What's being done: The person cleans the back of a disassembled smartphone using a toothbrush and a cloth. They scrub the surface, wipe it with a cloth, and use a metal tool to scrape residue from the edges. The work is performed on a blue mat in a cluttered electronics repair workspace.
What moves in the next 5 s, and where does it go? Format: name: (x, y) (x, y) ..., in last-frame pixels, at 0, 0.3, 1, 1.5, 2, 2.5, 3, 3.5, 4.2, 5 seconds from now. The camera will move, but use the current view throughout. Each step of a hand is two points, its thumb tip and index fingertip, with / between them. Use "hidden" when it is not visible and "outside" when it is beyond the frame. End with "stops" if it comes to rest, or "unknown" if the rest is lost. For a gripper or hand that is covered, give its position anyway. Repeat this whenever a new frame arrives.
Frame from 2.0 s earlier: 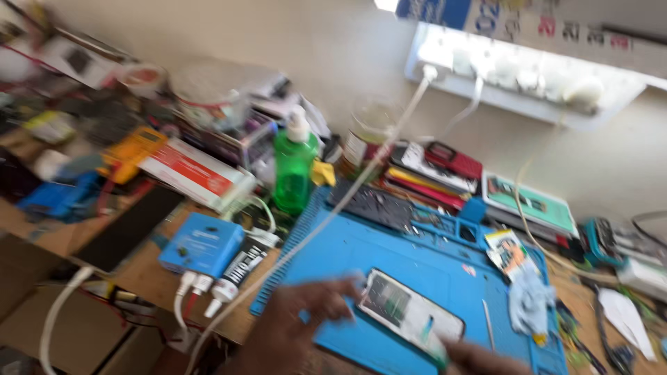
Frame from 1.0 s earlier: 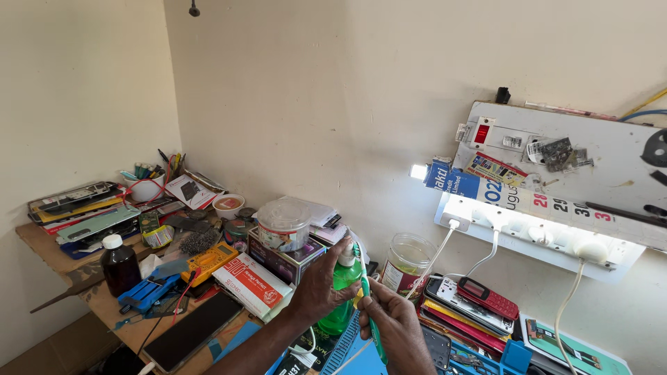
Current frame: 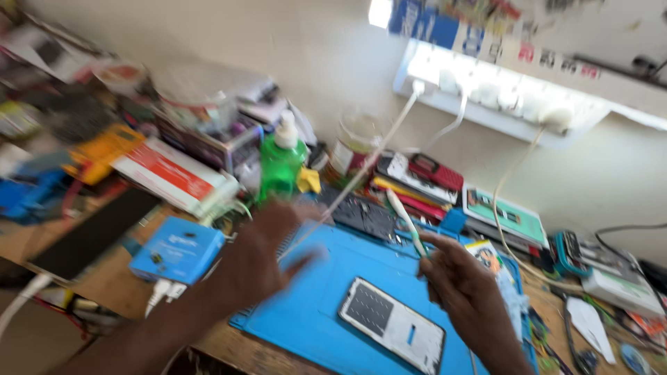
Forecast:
green and white toothbrush: (419, 245) (426, 300) (402, 296) (399, 293) (401, 292) (396, 297) (404, 293) (408, 297) (423, 301) (432, 313)
left hand: (314, 257)/(312, 219) (384, 369)/(400, 337) (397, 359)/(407, 342) (396, 360)/(407, 340) (395, 358)/(406, 340) (396, 357)/(404, 339) (396, 362)/(405, 343) (396, 360)/(406, 341) (393, 360)/(404, 342) (383, 366)/(404, 344)
right hand: (426, 269)/(423, 240) (429, 310)/(427, 291) (400, 303)/(391, 285) (398, 302)/(391, 283) (401, 304)/(391, 284) (399, 307)/(388, 286) (404, 304)/(395, 287) (409, 306)/(403, 286) (421, 312)/(416, 289) (427, 324)/(421, 301)

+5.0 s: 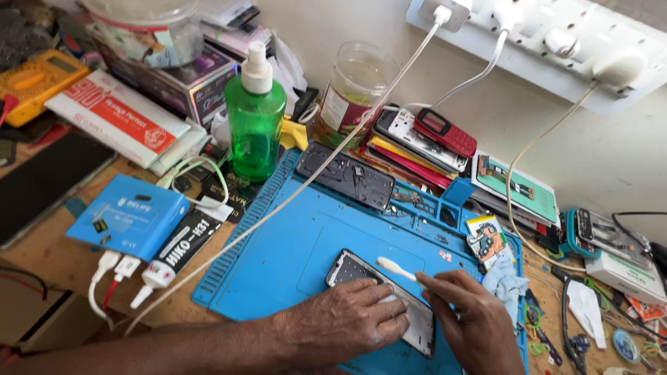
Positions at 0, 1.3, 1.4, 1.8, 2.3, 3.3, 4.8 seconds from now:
green and white toothbrush: (426, 282) (445, 301) (433, 300) (445, 298) (384, 270) (415, 282) (459, 319)
right hand: (421, 294)/(415, 269) (438, 308)/(431, 282) (440, 314)/(427, 287) (444, 309)/(438, 285) (386, 278)/(372, 256) (412, 291)/(400, 267) (461, 331)/(450, 302)

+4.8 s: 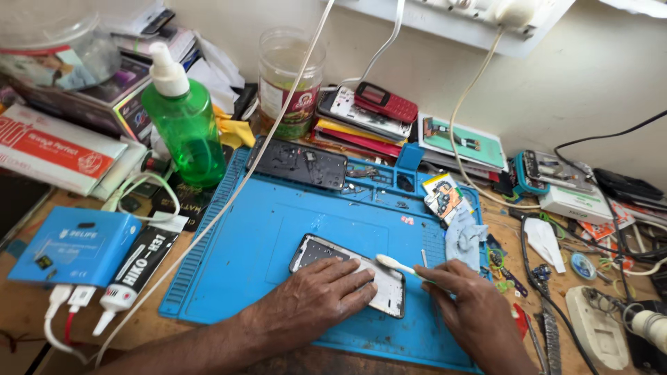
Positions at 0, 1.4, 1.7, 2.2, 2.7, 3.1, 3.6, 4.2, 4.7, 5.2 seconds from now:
green and white toothbrush: (425, 277) (443, 288) (462, 291) (455, 289) (448, 306) (447, 314) (431, 282) (373, 249) (384, 229) (461, 274)
left hand: (349, 305)/(370, 284) (343, 300)/(366, 280) (344, 301)/(366, 281) (345, 300)/(367, 281) (345, 298)/(368, 279) (345, 300)/(367, 281) (348, 299)/(369, 280) (352, 306)/(365, 289) (345, 312)/(359, 294) (351, 312)/(366, 290)
right hand: (428, 288)/(415, 263) (444, 298)/(435, 276) (456, 302)/(448, 281) (454, 301)/(449, 280) (445, 314)/(436, 291) (442, 324)/(434, 298) (432, 292)/(421, 270) (372, 258)/(366, 240) (384, 241)/(377, 222) (429, 291)/(426, 270)

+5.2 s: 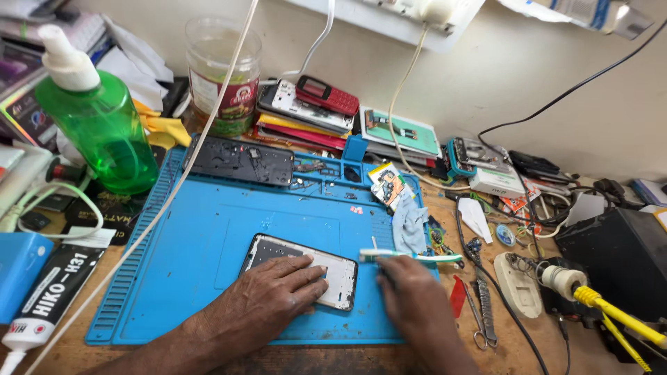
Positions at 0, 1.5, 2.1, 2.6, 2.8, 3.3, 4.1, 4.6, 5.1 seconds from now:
green and white toothbrush: (411, 256) (404, 237) stops
disassembled smartphone frame, silver and black: (300, 272) (286, 275) (286, 275) (286, 275) (286, 275) (314, 285) (298, 269) stops
thin metal scraping tool: (375, 246) (379, 291) (388, 296) (397, 290) (401, 288) (410, 282) (313, 250) stops
left hand: (311, 308)/(323, 284) (359, 271)/(361, 270) (362, 285)/(375, 280) (355, 297)/(382, 276) (255, 304)/(274, 223) (263, 313)/(267, 254) (258, 310)/(258, 268) stops
right hand: (383, 276)/(380, 257) (447, 332)/(454, 312) (432, 332)/(440, 312) (380, 287)/(378, 275) (380, 285)/(378, 275) (364, 259)/(356, 252) (281, 250)/(272, 238) stops

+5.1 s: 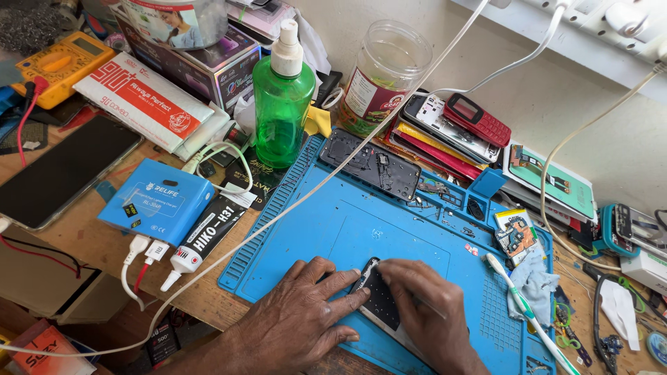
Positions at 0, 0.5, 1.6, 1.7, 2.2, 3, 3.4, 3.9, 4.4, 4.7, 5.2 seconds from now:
thin metal scraping tool: (420, 299) (450, 320) hidden hidden hidden hidden hidden hidden hidden hidden hidden
left hand: (353, 343)/(362, 295) (351, 316)/(361, 279) (368, 323)/(360, 273) stops
right hand: (389, 281)/(383, 266) (402, 300)/(398, 291) (397, 291)/(389, 270) (398, 291)/(389, 270) (397, 295)/(388, 271) (397, 295)/(386, 270) (397, 294)/(385, 270) (397, 294)/(383, 268) (397, 293)/(384, 266) stops

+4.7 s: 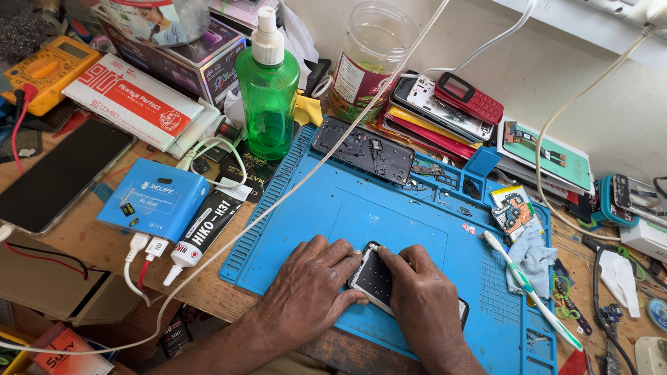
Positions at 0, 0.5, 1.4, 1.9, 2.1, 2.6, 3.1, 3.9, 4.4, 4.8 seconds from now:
disassembled smartphone frame, silver and black: (406, 289) (407, 289) (410, 296) (420, 286) (421, 286) (419, 289) (429, 284) (411, 262) stops
left hand: (366, 303)/(357, 257) (365, 304)/(358, 258) (362, 302)/(366, 233) (376, 325)/(363, 213) (378, 327)/(362, 215) (373, 326)/(363, 217) (381, 329)/(375, 234) (390, 241)/(404, 211) (396, 252)/(430, 212) (397, 252)/(430, 211)
right hand: (395, 274)/(382, 249) (394, 271)/(384, 246) (393, 271)/(386, 255) (382, 291)/(379, 266) (384, 288)/(382, 265) (383, 285)/(380, 272) (397, 295)/(389, 283) (394, 313)/(382, 296) stops

